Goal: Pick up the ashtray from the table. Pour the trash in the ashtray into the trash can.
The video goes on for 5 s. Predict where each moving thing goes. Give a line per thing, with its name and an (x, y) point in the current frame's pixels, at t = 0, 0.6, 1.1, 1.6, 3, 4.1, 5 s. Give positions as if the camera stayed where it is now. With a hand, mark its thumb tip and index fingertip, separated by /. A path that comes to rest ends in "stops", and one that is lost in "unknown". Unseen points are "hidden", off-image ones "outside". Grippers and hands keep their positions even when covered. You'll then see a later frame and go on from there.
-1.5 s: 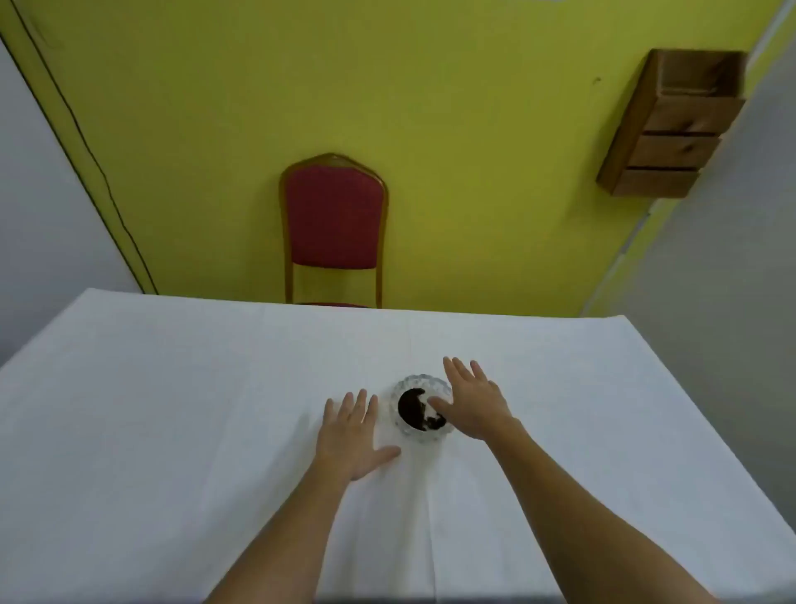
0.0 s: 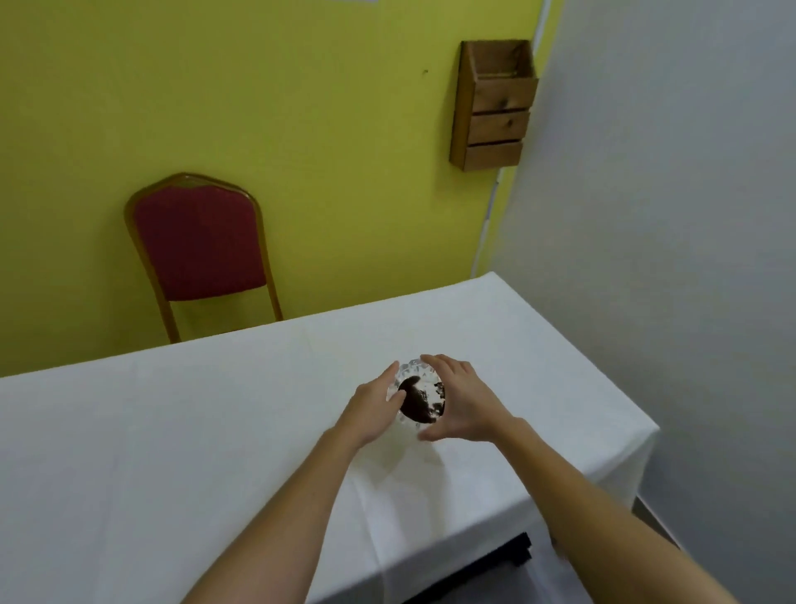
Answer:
clear glass ashtray: (419, 395) (653, 394) (741, 423) (729, 401) (614, 413) (611, 417) (624, 433)
left hand: (402, 390)/(398, 360) (620, 387)/(630, 364) (709, 410)/(727, 390) (710, 407)/(706, 378) (568, 440)/(547, 426) (570, 447)/(547, 425) (625, 457)/(603, 416)
right hand: (416, 436)/(423, 355) (665, 438)/(694, 360) (778, 432)/(769, 407) (737, 425)/(751, 390) (628, 423)/(620, 401) (624, 425)/(613, 410) (631, 435)/(633, 417)

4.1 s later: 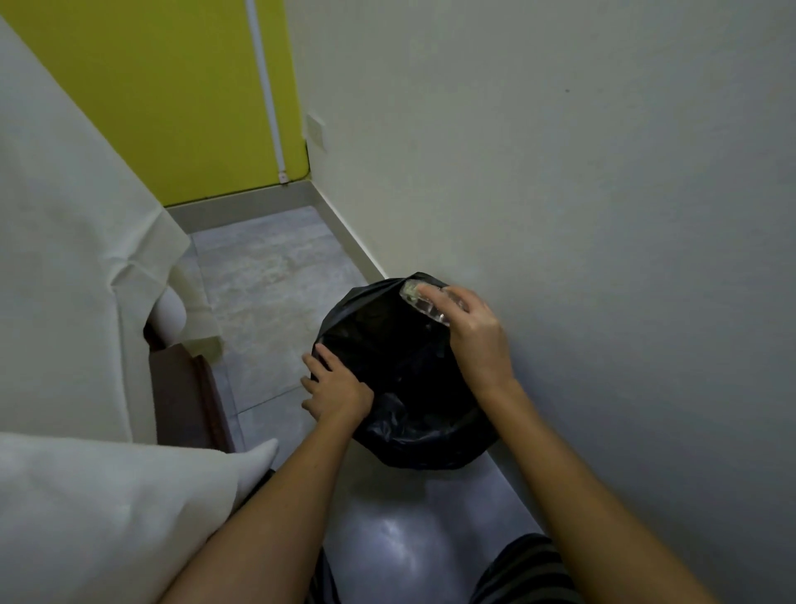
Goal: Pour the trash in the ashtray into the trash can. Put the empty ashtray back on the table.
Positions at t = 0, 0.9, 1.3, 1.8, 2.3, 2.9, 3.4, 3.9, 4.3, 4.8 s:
clear glass ashtray: (427, 301) (464, 335) (468, 332) (544, 153) hidden hidden hidden hidden hidden hidden
left hand: (362, 383)/(315, 345) (460, 388)/(428, 305) (464, 383)/(452, 305) (556, 233)/(489, 135) unknown
right hand: (455, 315)/(426, 282) (473, 335)/(479, 294) (468, 377)/(480, 306) (571, 235)/(580, 120) unknown

